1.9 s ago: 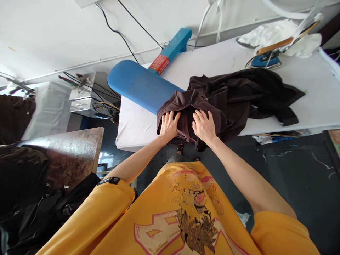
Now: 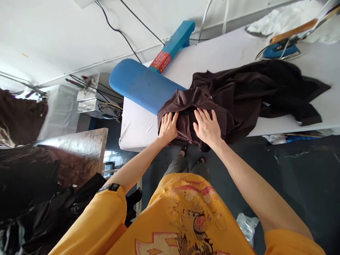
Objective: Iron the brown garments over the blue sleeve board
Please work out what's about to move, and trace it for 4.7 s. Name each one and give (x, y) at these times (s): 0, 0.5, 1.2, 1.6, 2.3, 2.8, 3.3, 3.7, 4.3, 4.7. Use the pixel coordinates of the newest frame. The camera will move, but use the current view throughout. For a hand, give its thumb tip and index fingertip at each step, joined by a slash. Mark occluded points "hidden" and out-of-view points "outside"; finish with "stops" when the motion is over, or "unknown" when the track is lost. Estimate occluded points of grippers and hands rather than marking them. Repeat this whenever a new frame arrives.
dark brown garment: (228, 101) (225, 109) (216, 117) (218, 116) (216, 120) (217, 120) (216, 119) (214, 120) (212, 119) (210, 118)
left hand: (173, 127)/(177, 112) (171, 126)/(176, 112) (174, 123)/(180, 113) (177, 120)/(179, 109) (173, 126)/(180, 118) (175, 126)/(183, 115) (176, 127)/(182, 114) (180, 130)/(182, 114) (175, 127)/(181, 115) (177, 127)/(182, 116)

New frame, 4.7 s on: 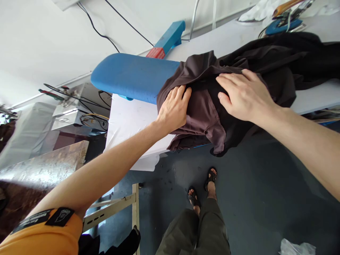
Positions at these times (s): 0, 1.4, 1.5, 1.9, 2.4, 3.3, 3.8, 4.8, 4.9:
dark brown garment: (254, 67) (248, 68) (248, 67) (248, 66) (243, 68) (246, 59) (250, 46) (241, 46) (242, 48)
left hand: (190, 109)/(196, 89) (185, 107)/(190, 88) (186, 106)/(190, 87) (185, 107)/(188, 87) (176, 115)/(184, 94) (178, 111)/(182, 91) (207, 69)/(211, 62) (208, 79)/(213, 83) (209, 77)/(212, 84)
right hand: (221, 93)/(208, 77) (217, 91)/(213, 80) (217, 92)/(211, 79) (218, 94)/(213, 70) (218, 94)/(215, 75) (218, 94)/(217, 65) (219, 94)/(219, 58) (230, 98)/(223, 68) (230, 97)/(221, 74)

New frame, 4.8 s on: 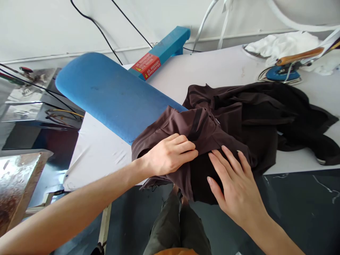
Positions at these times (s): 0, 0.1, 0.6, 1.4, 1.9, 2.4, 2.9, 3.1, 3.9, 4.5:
dark brown garment: (234, 131) (235, 132) (233, 133) (230, 132) (231, 131) (229, 132) stops
left hand: (191, 154)/(197, 155) (193, 153)/(196, 156) (200, 145)/(203, 146) (183, 173)/(184, 151) (180, 172)/(182, 153) (176, 167)/(177, 147) (174, 168)/(178, 149) (174, 167)/(177, 149) (169, 170)/(169, 150) (166, 164)/(166, 147)
right hand: (211, 177)/(208, 152) (212, 176)/(207, 152) (216, 175)/(212, 156) (215, 175)/(210, 157) (214, 172)/(211, 152) (214, 173)/(209, 155) (203, 171)/(202, 149) (202, 170)/(202, 147) (204, 172)/(203, 150) (204, 172)/(203, 150)

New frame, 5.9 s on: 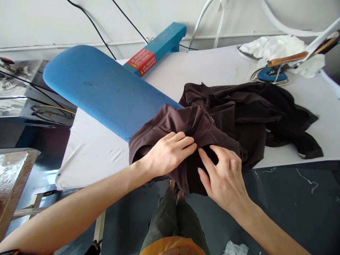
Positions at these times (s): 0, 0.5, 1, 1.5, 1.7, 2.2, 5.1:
dark brown garment: (224, 127) (223, 127) (224, 125) (224, 124) (225, 124) (221, 123) (201, 148)
left hand: (190, 150)/(195, 147) (188, 153)/(194, 149) (198, 149)/(199, 148) (191, 157)/(201, 149) (193, 165)/(195, 157) (150, 143)/(157, 138) (146, 157)/(152, 150)
right hand: (201, 167)/(200, 150) (204, 167)/(201, 149) (203, 167)/(201, 149) (206, 165)/(202, 145) (196, 163)/(193, 141) (195, 166)/(192, 145) unknown

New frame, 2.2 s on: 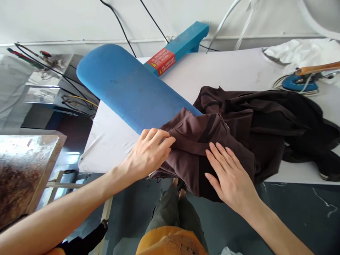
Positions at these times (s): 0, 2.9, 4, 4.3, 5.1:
dark brown garment: (240, 135) (216, 155) (231, 163) (230, 161) (233, 160)
left hand: (167, 144)/(174, 140) (161, 156)/(167, 150) (200, 154)/(200, 148) (207, 144)/(207, 146) (205, 145)/(203, 148)

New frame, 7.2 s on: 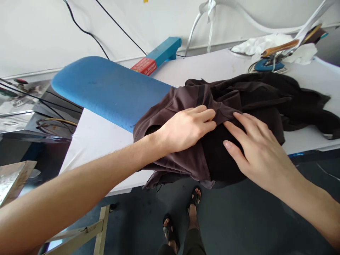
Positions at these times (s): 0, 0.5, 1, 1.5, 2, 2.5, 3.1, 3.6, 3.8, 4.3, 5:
dark brown garment: (238, 106) (237, 103) (228, 111) (221, 112) (224, 112) (233, 111) (224, 120) (222, 125) (223, 125) stops
left hand: (209, 126)/(211, 130) (204, 142)/(205, 141) (155, 129)/(163, 121) (143, 122)/(154, 122) (191, 121)/(193, 124) (190, 136)/(189, 138) (145, 148)/(155, 139) (156, 140)/(161, 126) (156, 140)/(161, 126) (141, 140)/(156, 129) (146, 128)/(154, 119)
right hand: (227, 143)/(223, 122) (215, 142)/(205, 116) (209, 147)/(201, 126) (209, 145)/(200, 127) (209, 144)/(202, 128) (201, 144)/(188, 126) (191, 149)/(180, 128) stops

